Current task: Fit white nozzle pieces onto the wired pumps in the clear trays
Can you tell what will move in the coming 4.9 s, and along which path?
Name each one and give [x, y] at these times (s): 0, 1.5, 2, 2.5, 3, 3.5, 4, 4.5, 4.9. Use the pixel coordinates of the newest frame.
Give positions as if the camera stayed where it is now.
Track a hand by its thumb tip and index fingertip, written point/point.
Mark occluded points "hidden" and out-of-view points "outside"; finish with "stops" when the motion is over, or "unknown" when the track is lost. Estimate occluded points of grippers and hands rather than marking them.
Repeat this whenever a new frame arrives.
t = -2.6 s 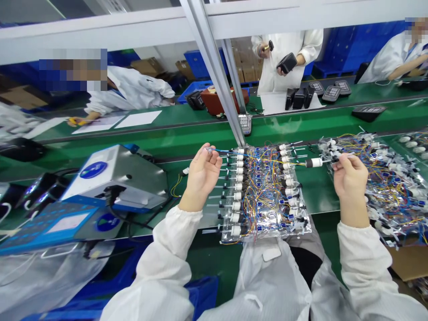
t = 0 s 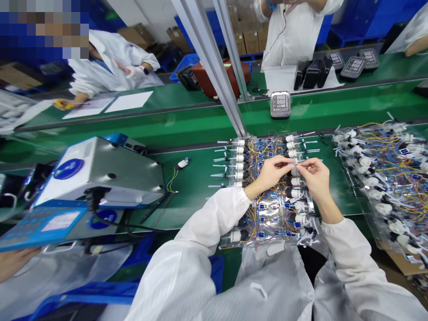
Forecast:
white and black wired pump: [296, 168] [295, 171] [296, 172] [295, 165] [315, 157] [305, 159] [298, 163] [298, 165] [306, 155]
left hand: [295, 167]/[295, 163] [296, 171]/[298, 168] [296, 172]/[298, 169] [295, 186]/[299, 179] [283, 165]/[285, 160] [274, 169]/[275, 162] [278, 182]/[274, 177] [284, 180]/[281, 180] [282, 185]/[277, 178]
right hand: [297, 166]/[302, 165] [299, 169]/[310, 175] [298, 170]/[308, 176] [315, 160]/[320, 155] [344, 136]/[352, 137] [323, 142]/[330, 142] [320, 154]/[324, 154] [311, 160]/[313, 159] [324, 152]/[325, 153]

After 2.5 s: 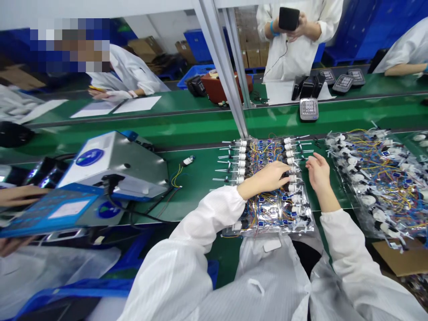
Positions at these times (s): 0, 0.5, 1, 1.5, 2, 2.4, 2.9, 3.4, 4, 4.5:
white and black wired pump: [292, 161] [308, 150] [300, 154] [295, 160] [294, 162] [301, 152] [293, 143] [292, 140] [292, 141] [304, 133]
left hand: [291, 179]/[295, 173] [282, 159]/[283, 155] [273, 165]/[274, 159] [276, 178]/[273, 173] [282, 174]/[279, 175] [280, 180]/[276, 174] [280, 181]/[277, 180] [281, 173]/[278, 173] [276, 174]/[275, 173] [279, 177]/[276, 177]
right hand: [309, 158]/[314, 155] [331, 134]/[337, 136] [315, 141]/[321, 142] [313, 153]/[317, 153] [306, 158]/[307, 158] [317, 150]/[317, 152] [309, 139]/[310, 141] [307, 134]/[308, 136] [308, 137]/[308, 139] [320, 128]/[322, 132]

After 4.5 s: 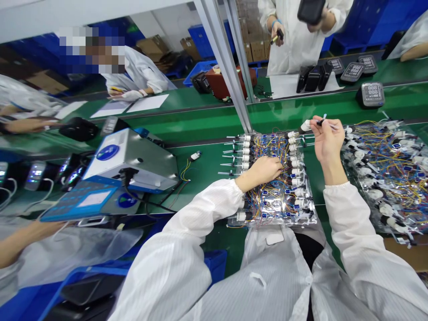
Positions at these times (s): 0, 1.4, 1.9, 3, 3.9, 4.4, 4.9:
white and black wired pump: [306, 126] [314, 139] [313, 148] stops
left hand: [282, 171]/[279, 171] [276, 135]/[278, 137] [277, 153]/[276, 146] [281, 168]/[281, 160] [275, 174]/[274, 174] [280, 160]/[287, 152] [292, 154]/[293, 153]
right hand: [324, 120]/[326, 124] [330, 133]/[334, 136] [323, 141]/[326, 143] [320, 142]/[322, 144] stops

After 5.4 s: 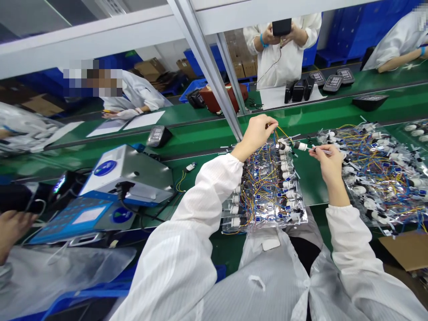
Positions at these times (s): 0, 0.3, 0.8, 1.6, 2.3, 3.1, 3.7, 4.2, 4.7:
white and black wired pump: [302, 146] [315, 141] [327, 162] [323, 160] [320, 157] [320, 151] [330, 143] [346, 146] [349, 134]
white and black wired pump: [284, 145] [293, 147] [315, 166] [311, 159] [316, 150] [312, 150] [323, 130] [330, 133] [331, 142]
left hand: [278, 125]/[279, 126] [301, 113]/[300, 115] [330, 133]/[327, 129] [330, 115]/[332, 113] [334, 129]/[333, 128] [347, 107]/[344, 107] [344, 93]/[334, 96] [356, 96]/[344, 98] [345, 103]/[336, 104]
right hand: [317, 148]/[319, 149] [326, 149]/[329, 149] [323, 134]/[324, 136] [352, 131]/[346, 135] [350, 122]/[346, 123] [361, 95]/[360, 102] [403, 73]/[398, 86] [410, 59]/[401, 78] outside/[417, 62]

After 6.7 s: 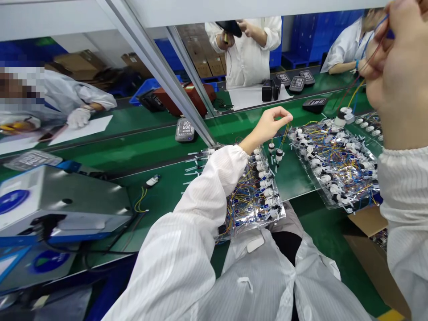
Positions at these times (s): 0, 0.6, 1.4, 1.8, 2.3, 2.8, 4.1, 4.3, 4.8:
white and black wired pump: [279, 155] [283, 149] [290, 135] [284, 154] [288, 147] [288, 159] [276, 172] [277, 174] [291, 176]
white and black wired pump: [272, 148] [273, 147] [257, 144] [258, 163] [259, 160] [259, 167] stops
left hand: [295, 117]/[290, 120] [297, 114]/[294, 116] [282, 123]/[279, 121] [283, 135]/[276, 142] [283, 117]/[279, 128] [282, 125]/[273, 135] [286, 144]/[283, 146] [285, 143]/[284, 146] [289, 152]/[288, 154]

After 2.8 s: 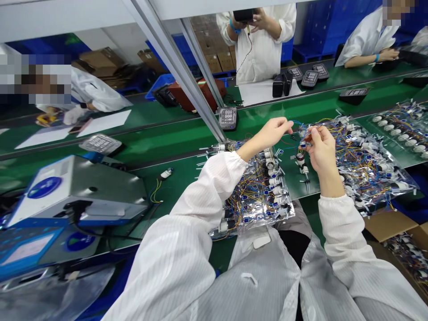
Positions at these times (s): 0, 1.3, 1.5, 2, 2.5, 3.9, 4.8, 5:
white and black wired pump: [300, 158] [287, 171] [288, 173] [302, 176] [302, 169] [301, 161] [325, 150] [307, 162]
white and black wired pump: [270, 165] [270, 164] [270, 163] [272, 163] [272, 164] [273, 163] [268, 140] [256, 150]
left hand: [296, 122]/[286, 133] [299, 143]/[296, 145] [298, 141]/[297, 144] [301, 150]/[300, 153] [303, 143]/[302, 149] [302, 145]/[296, 152] [270, 91]/[263, 113] [264, 77]/[265, 98]
right hand: [313, 127]/[310, 132] [311, 140]/[314, 139] [315, 138]/[317, 138] [325, 136]/[326, 137] [316, 145]/[317, 144] [329, 124]/[322, 128] [369, 117]/[363, 120] [332, 124]/[328, 127]

